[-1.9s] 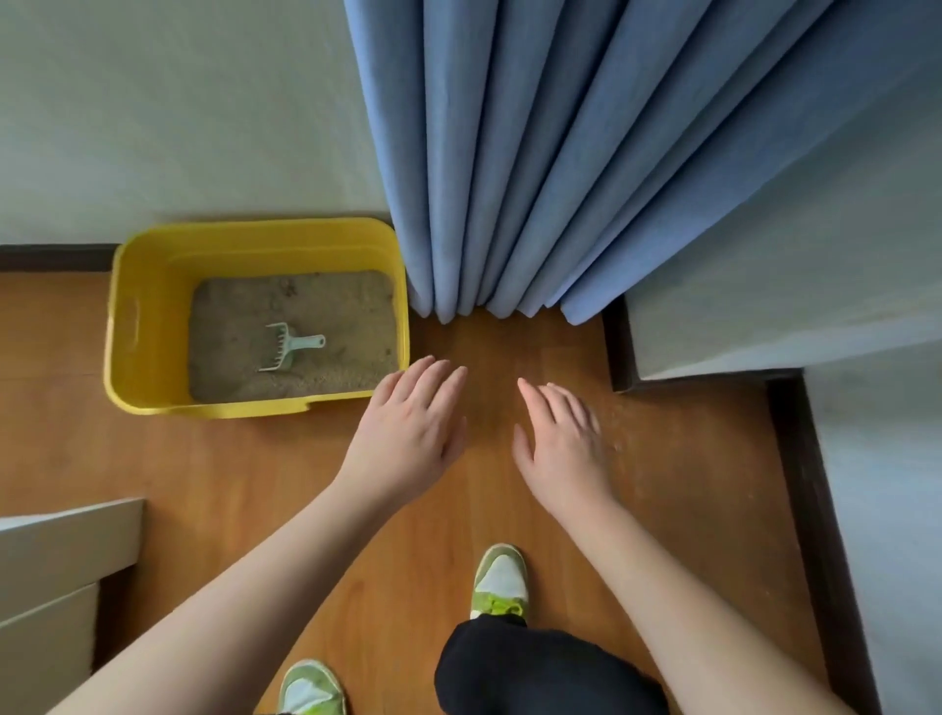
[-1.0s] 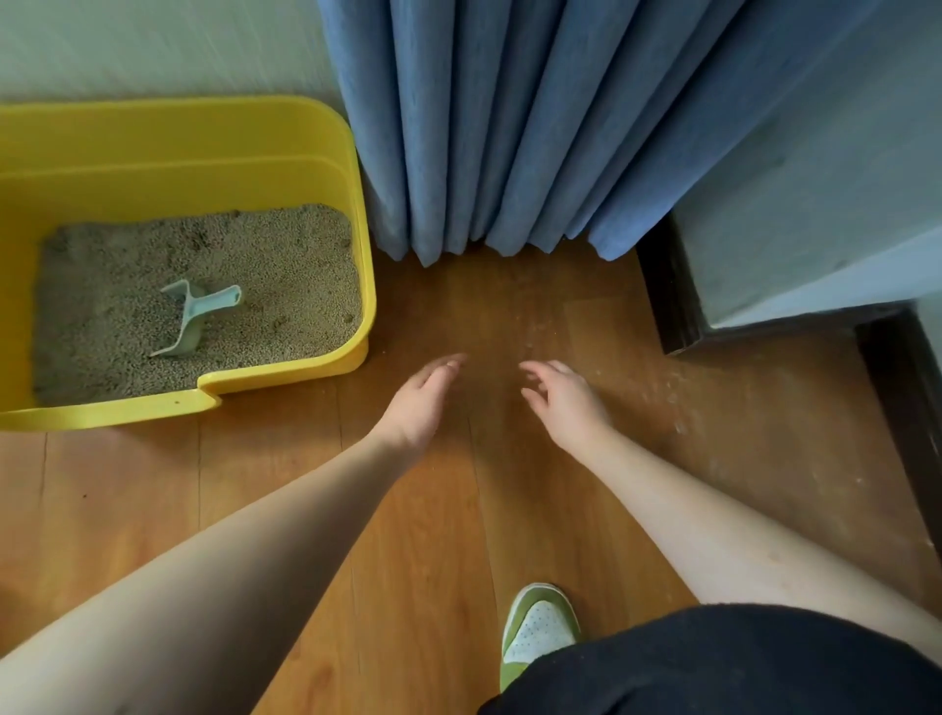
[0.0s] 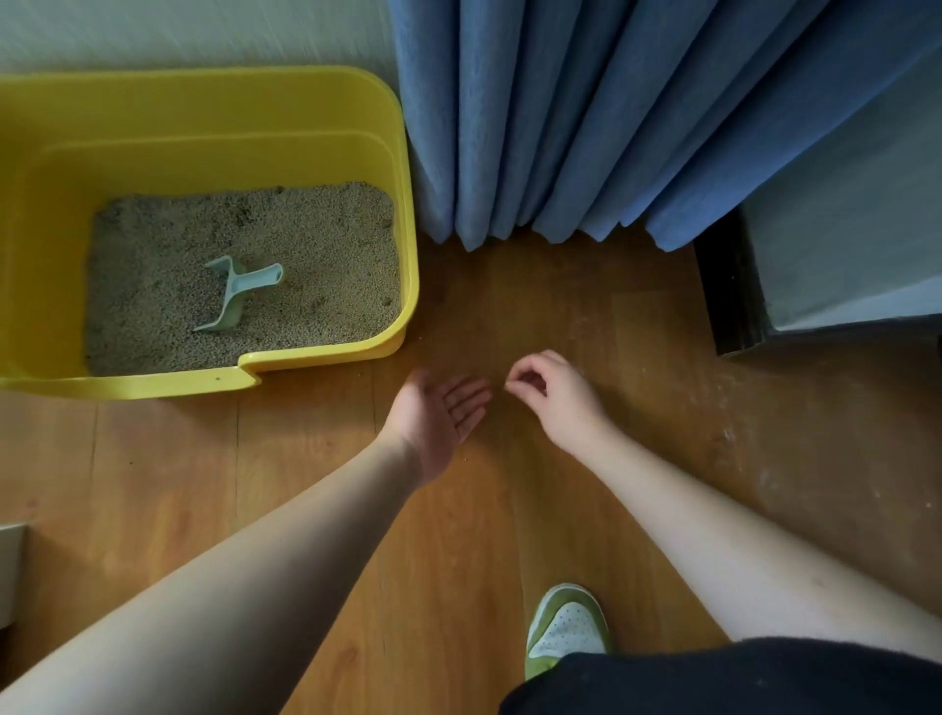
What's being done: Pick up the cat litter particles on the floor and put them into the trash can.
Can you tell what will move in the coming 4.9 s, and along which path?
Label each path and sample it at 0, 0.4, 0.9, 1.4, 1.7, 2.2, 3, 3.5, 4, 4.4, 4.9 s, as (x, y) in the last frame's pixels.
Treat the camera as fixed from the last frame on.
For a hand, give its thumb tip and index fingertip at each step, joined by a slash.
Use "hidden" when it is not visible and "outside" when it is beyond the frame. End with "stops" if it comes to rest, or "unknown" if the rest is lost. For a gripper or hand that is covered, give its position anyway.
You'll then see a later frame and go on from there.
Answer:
bunch of cat litter particles: hidden hidden (426, 392) (429, 389) (441, 389) (453, 381) (428, 387) (427, 388) (424, 386) (431, 392) (438, 395)
left hand: (433, 370)/(474, 377) (453, 357)/(509, 368) (415, 362)/(463, 359) (411, 366)/(459, 365) (423, 362)/(468, 366) (436, 356)/(480, 363) (408, 365)/(456, 364) (416, 356)/(450, 359) (406, 368)/(453, 369) (413, 374)/(462, 376) (432, 364)/(467, 368)
right hand: (509, 381)/(508, 384) (486, 395)/(486, 392) (497, 339)/(501, 322) (511, 337)/(498, 337) (484, 336)/(486, 336) (528, 320)/(521, 317) (524, 351)/(514, 347) (445, 373)/(446, 365) (516, 389)/(520, 380) (521, 392)/(519, 387) (452, 379)/(454, 373)

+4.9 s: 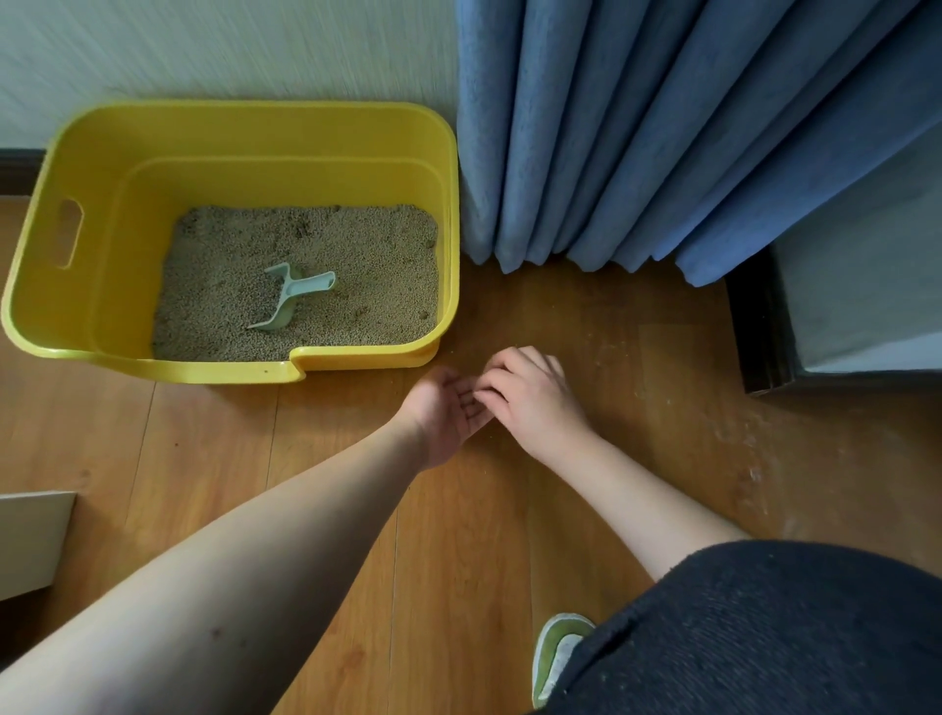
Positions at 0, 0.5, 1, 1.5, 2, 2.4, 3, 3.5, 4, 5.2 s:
bunch of cat litter particles: (465, 405) (458, 402) (454, 404) (472, 407) (472, 406) (461, 423) (456, 419) (469, 421) (471, 417) (439, 419)
left hand: (461, 376)/(495, 381) (442, 382)/(487, 387) (441, 386)/(486, 391) (459, 389)/(503, 395) (460, 387)/(503, 394) (449, 405)/(491, 415) (443, 400)/(485, 410) (458, 400)/(500, 411) (458, 395)/(501, 407) (424, 397)/(466, 407)
right hand: (480, 390)/(482, 385) (537, 418)/(538, 409) (546, 395)/(542, 393) (601, 418)/(596, 404) (606, 438)/(588, 449) (535, 433)/(540, 416) (537, 406)/(539, 406) (570, 379)/(570, 390) (581, 403)/(566, 427) (509, 415)/(515, 411)

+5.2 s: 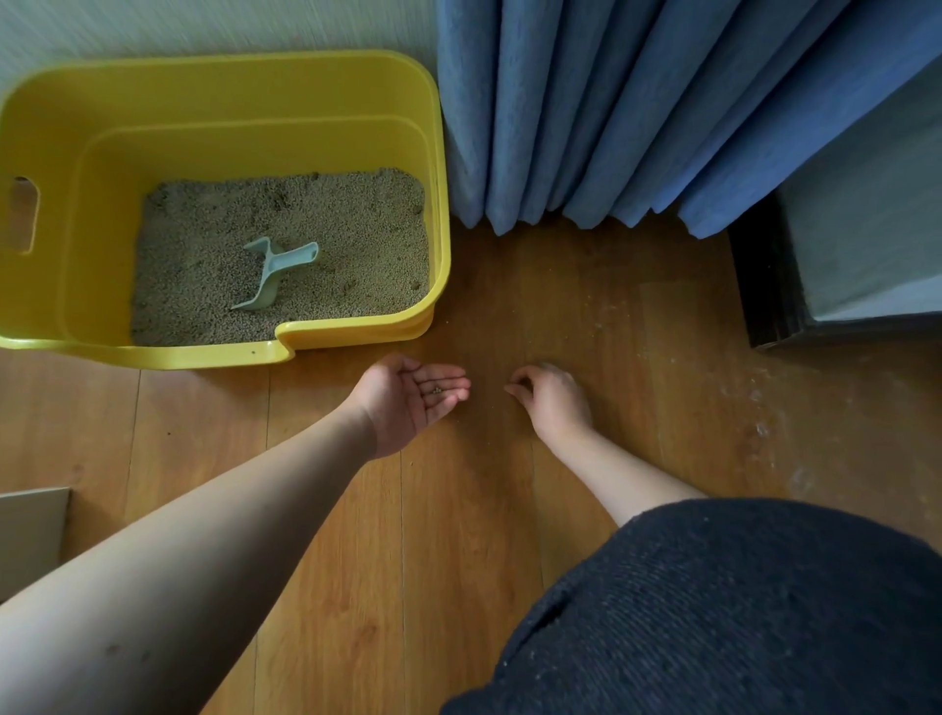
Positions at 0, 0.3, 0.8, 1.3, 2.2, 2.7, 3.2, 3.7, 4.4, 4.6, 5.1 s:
bunch of cat litter particles: (437, 391) (451, 387) (508, 389) (511, 391) (496, 387) (517, 386) (507, 385) (520, 337) (497, 328) (500, 329) (513, 336)
left hand: (420, 370)/(465, 378) (436, 367)/(483, 375) (493, 367)/(539, 379) (496, 369)/(540, 382) (481, 367)/(525, 377) (501, 366)/(548, 379) (492, 364)/(539, 376) (500, 317)/(552, 317) (478, 313)/(529, 307) (480, 312)/(532, 306) (493, 315)/(545, 314)
right hand: (509, 383)/(514, 380) (534, 348)/(526, 349) (591, 388)/(603, 404) (661, 390)/(647, 417) (599, 403)/(605, 403) (640, 365)/(638, 378) (617, 364)/(616, 376) (597, 298)/(600, 294) (591, 284)/(591, 289) (611, 258)/(604, 258) (620, 288)/(611, 307)

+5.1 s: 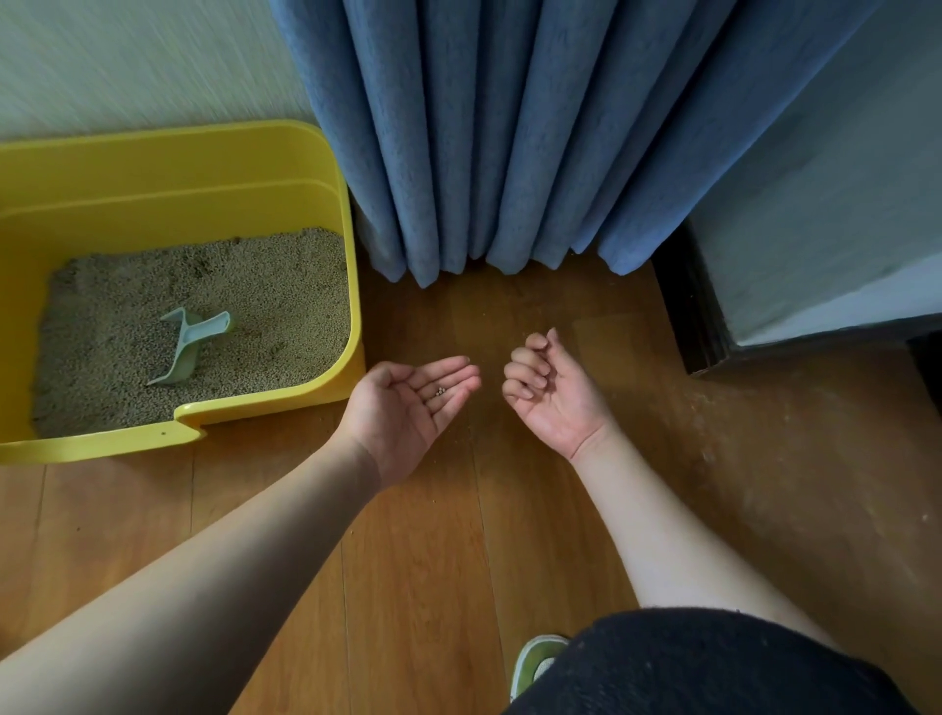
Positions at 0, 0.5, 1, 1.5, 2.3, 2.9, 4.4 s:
bunch of cat litter particles: (439, 391) (434, 392) (428, 394) (413, 394) (396, 425) (368, 435) (356, 431)
left hand: (416, 372)/(470, 365) (411, 373)/(465, 366) (404, 379)/(459, 368) (392, 377)/(444, 366) (372, 406)/(427, 401) (342, 416)/(398, 411) (328, 415)/(385, 407)
right hand: (544, 332)/(535, 352) (523, 325)/(510, 353) (483, 315)/(491, 303) (490, 305)/(491, 305) (472, 379)/(480, 394) (422, 369)/(414, 373) (442, 328)/(435, 326)

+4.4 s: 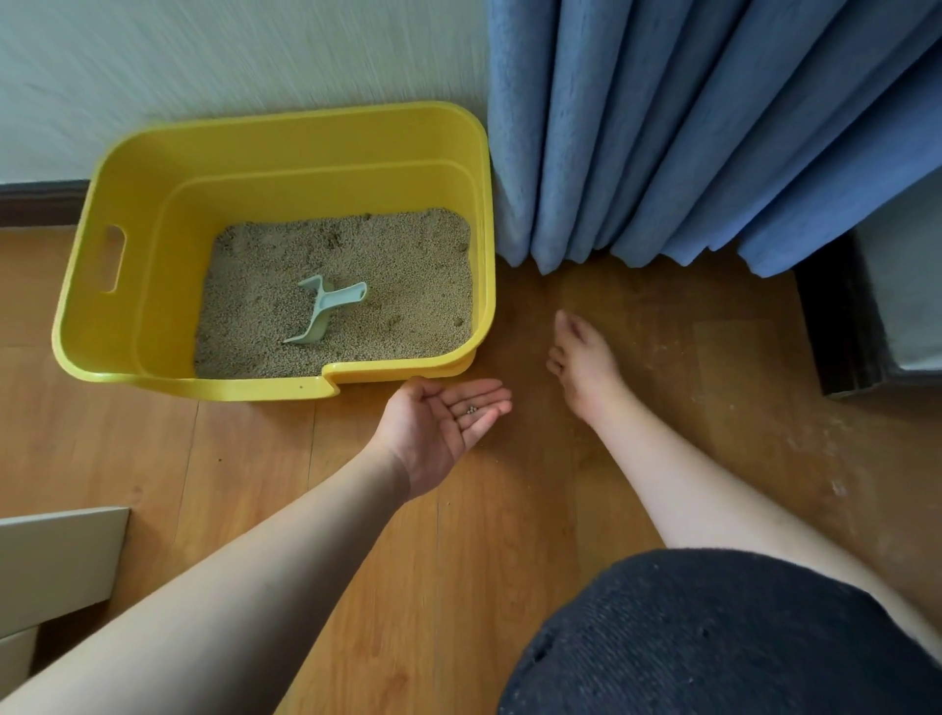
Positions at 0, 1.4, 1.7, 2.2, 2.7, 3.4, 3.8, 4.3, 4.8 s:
bunch of cat litter particles: (471, 408) (500, 403) (529, 403) (594, 438) hidden hidden hidden hidden hidden
left hand: (446, 390)/(501, 389) (476, 383)/(533, 385) (505, 381)/(564, 386) (554, 412)/(651, 407) unknown
right hand: (556, 317)/(548, 315) (556, 338)/(560, 337) (604, 340)/(601, 355) (722, 448)/(733, 481) unknown

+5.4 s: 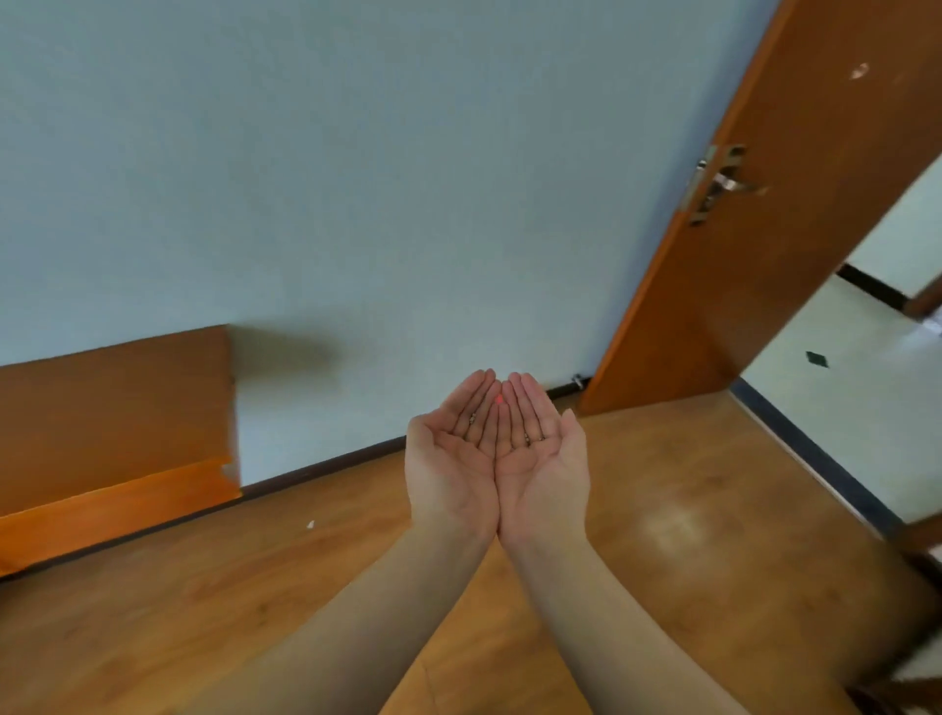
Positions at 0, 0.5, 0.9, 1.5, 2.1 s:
bunch of cat litter particles: (473, 417) (618, 387) (584, 324) (587, 249) (546, 308)
bunch of cat litter particles: (527, 442) (659, 409) (617, 336) (613, 258) (566, 313)
left hand: (453, 412)/(488, 380) (605, 377)/(626, 359) (572, 319)/(588, 305) (580, 248)/(589, 236) (542, 306)/(544, 299)
right hand: (559, 411)/(516, 382) (686, 388)/(647, 365) (636, 320)/(604, 307) (626, 247)/(601, 237) (576, 302)/(554, 301)

